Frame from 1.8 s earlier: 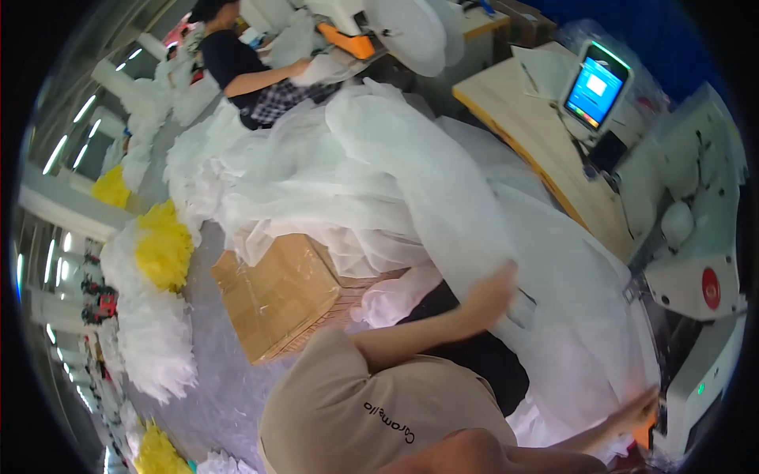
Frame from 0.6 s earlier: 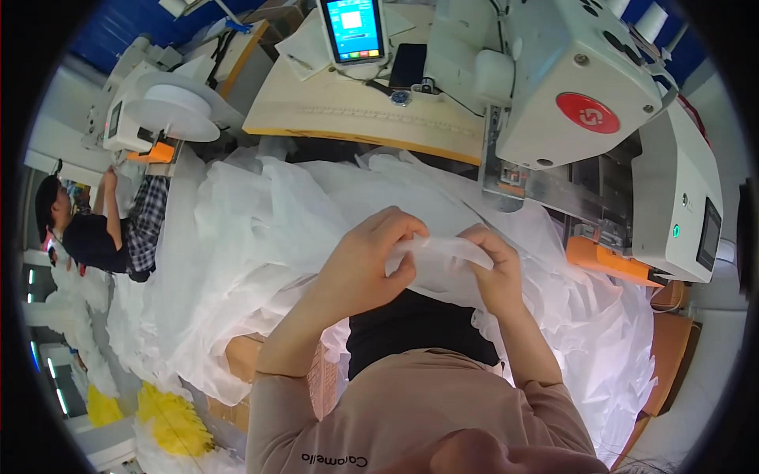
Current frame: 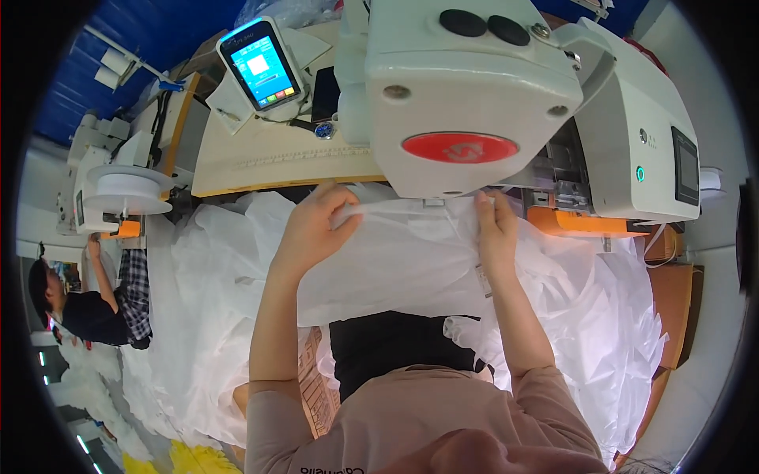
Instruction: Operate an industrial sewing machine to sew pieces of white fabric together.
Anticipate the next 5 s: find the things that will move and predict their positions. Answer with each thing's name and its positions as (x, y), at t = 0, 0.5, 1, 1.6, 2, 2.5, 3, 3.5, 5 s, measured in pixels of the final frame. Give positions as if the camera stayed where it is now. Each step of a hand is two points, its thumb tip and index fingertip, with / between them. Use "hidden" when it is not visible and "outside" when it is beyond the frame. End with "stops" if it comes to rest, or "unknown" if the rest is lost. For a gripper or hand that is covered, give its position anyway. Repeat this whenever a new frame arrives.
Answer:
sheer white fabric piece: (397, 261) (369, 264) (385, 268) (360, 262) (412, 253) (400, 268) (344, 267) (378, 266) (343, 279)
left hand: (357, 222)/(350, 212) (294, 254)/(290, 247) (331, 264)/(315, 251) (275, 232)/(267, 235) (343, 194)/(332, 202) (274, 212)/(258, 228) (219, 253)/(211, 243) (242, 246)/(242, 231) (307, 278)/(293, 291)
right hand: (484, 197)/(479, 206) (486, 200)/(488, 204) (499, 190)/(504, 194) (514, 213)/(523, 207) (564, 210)/(572, 209) (537, 252)/(546, 250) (501, 195)/(508, 187) (509, 211)/(516, 199) (504, 177)/(514, 165)

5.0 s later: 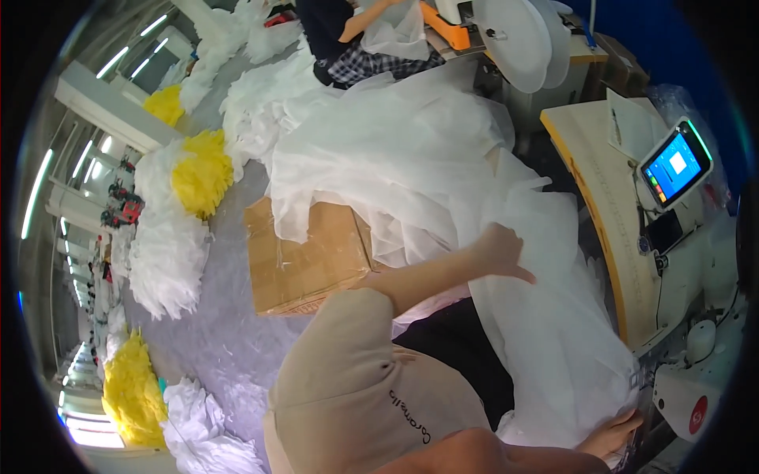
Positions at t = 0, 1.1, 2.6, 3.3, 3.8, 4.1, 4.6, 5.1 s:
sheer white fabric piece: (546, 314) (605, 414) (577, 408) (580, 421) (580, 421) hidden hidden hidden
sheer white fabric piece: (379, 142) hidden (524, 223) (548, 259) (592, 318) (577, 370) (582, 356) (602, 349)
left hand: (531, 274)/(509, 260) (618, 309)/(628, 317) (560, 336)/(570, 328) (537, 238)/(546, 232) (574, 339)/(588, 339) (584, 378)/(598, 379) (593, 285)/(600, 282) (550, 262)/(554, 253)
right hand: (632, 408)/(639, 411) (598, 473)/outside outside/(620, 472) (554, 292)/(582, 276) (585, 360)/(601, 349) (606, 400)/(616, 398) (620, 396)/(625, 394) (636, 400)/(631, 401)

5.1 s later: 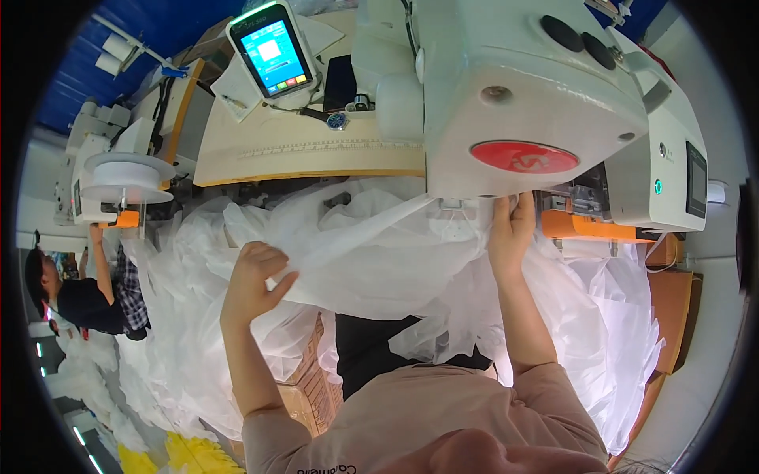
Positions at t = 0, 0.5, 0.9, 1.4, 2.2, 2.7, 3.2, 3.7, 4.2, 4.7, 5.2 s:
sheer white fabric piece: (379, 261) (354, 257) (365, 249) (438, 259) (364, 264) (351, 254) (441, 269) (436, 258) (413, 261) (390, 256) (400, 248)
left hand: (288, 272)/(281, 266) (227, 223)/(222, 219) (186, 236)/(193, 240) (326, 217)/(320, 213) (243, 244)/(228, 248) (212, 205)/(208, 212) (265, 227)/(263, 226) (344, 202)/(334, 207) (310, 246)/(292, 242) (331, 277)/(321, 251) (332, 249)/(330, 224)
right hand: (502, 188)/(502, 193) (504, 198)/(515, 177) (501, 199)/(508, 180) (584, 243)/(588, 230) (532, 210)/(538, 191) (487, 196)/(495, 180) (584, 259)/(581, 259) (584, 220)/(589, 219) (576, 216)/(586, 211) (526, 185)/(530, 173) (495, 203)/(505, 188)

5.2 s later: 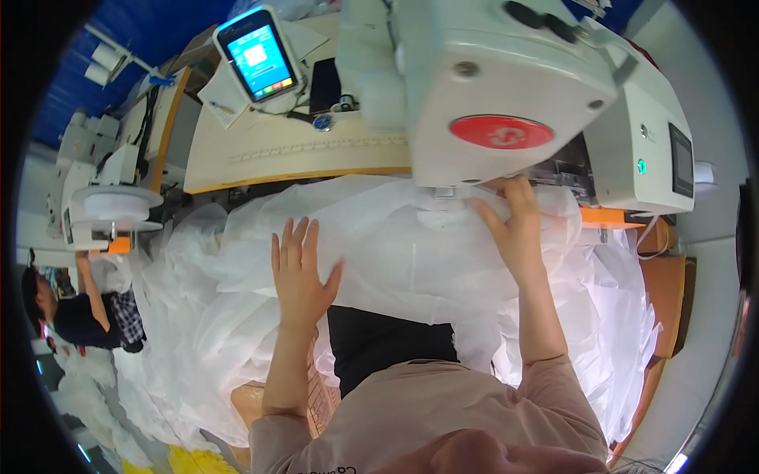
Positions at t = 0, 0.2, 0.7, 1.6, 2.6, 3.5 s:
sheer white fabric piece: (391, 249) (409, 258) (433, 263) (407, 237) (487, 214) (540, 272)
sheer white fabric piece: hidden hidden hidden (189, 330) (218, 325) (286, 288)
left hand: (324, 253)/(320, 229) (339, 242)/(338, 209) (318, 248)/(340, 221) (269, 251)/(260, 243) (211, 366)/(196, 362) (481, 315)/(483, 304)
right hand: (484, 200)/(493, 185) (519, 220)/(530, 207) (571, 220)/(576, 217) (588, 197)/(597, 188) (585, 213)/(594, 195) (373, 283)/(370, 265)

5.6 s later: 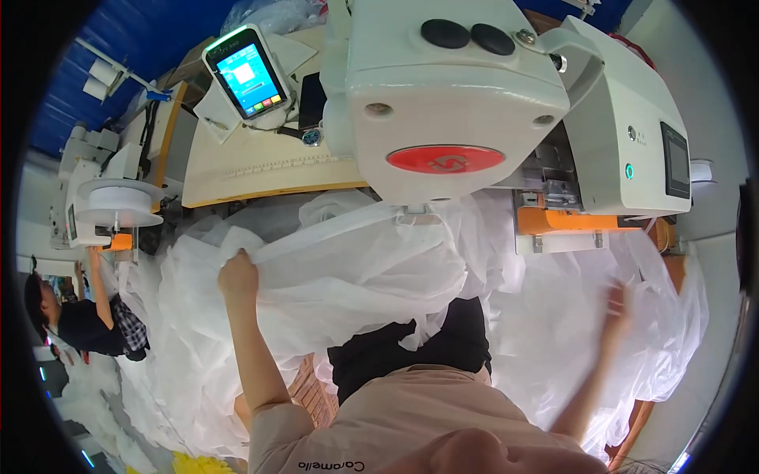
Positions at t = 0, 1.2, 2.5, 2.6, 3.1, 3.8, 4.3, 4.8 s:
sheer white fabric piece: (350, 270) (364, 277) (373, 276) (390, 275) (416, 271) (334, 306) (333, 294) (402, 264)
left hand: (248, 264)/(248, 260) (308, 219)/(301, 207) (237, 245)/(239, 231) (254, 241)/(257, 225) (307, 217)/(310, 205) (285, 264)/(283, 263) (240, 283)/(237, 264) (274, 235)/(282, 224)
right hand: (618, 296)/(618, 282) (560, 206)/(582, 195) (492, 214)/(504, 201) (525, 224)/(532, 216) (556, 209)/(565, 205) (519, 179)/(525, 174) (474, 205)/(481, 194) (524, 225)/(525, 216)

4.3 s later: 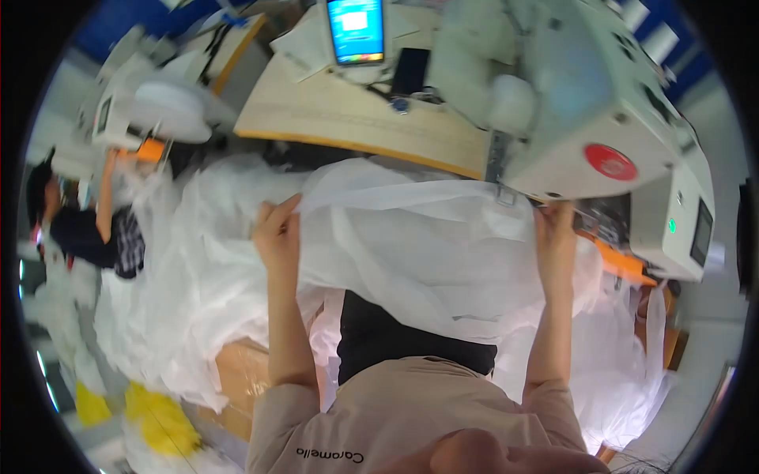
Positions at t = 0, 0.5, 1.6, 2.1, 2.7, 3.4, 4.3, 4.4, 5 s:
sheer white fabric piece: (409, 255) (488, 245) (441, 226) (445, 227) (459, 253) (580, 356) stops
sheer white fabric piece: hidden hidden (184, 280) (213, 255) (205, 279) (254, 263) (363, 258) (382, 269) (400, 228)
left hand: (290, 219)/(296, 197) (353, 180)/(366, 172) (175, 310)/(169, 307) (176, 258)/(167, 258) (152, 337)/(152, 314) (384, 289)/(379, 278) (317, 230)/(309, 233) (324, 221)/(313, 227) (350, 150)/(330, 162)
right hand: (542, 217)/(551, 209) (580, 247)/(581, 241) (640, 243)/(632, 236) (631, 249)/(636, 258) (589, 328)/(593, 315) (547, 295)/(550, 270) (505, 258)/(500, 255) (536, 245)/(524, 246) (554, 206)/(547, 206)

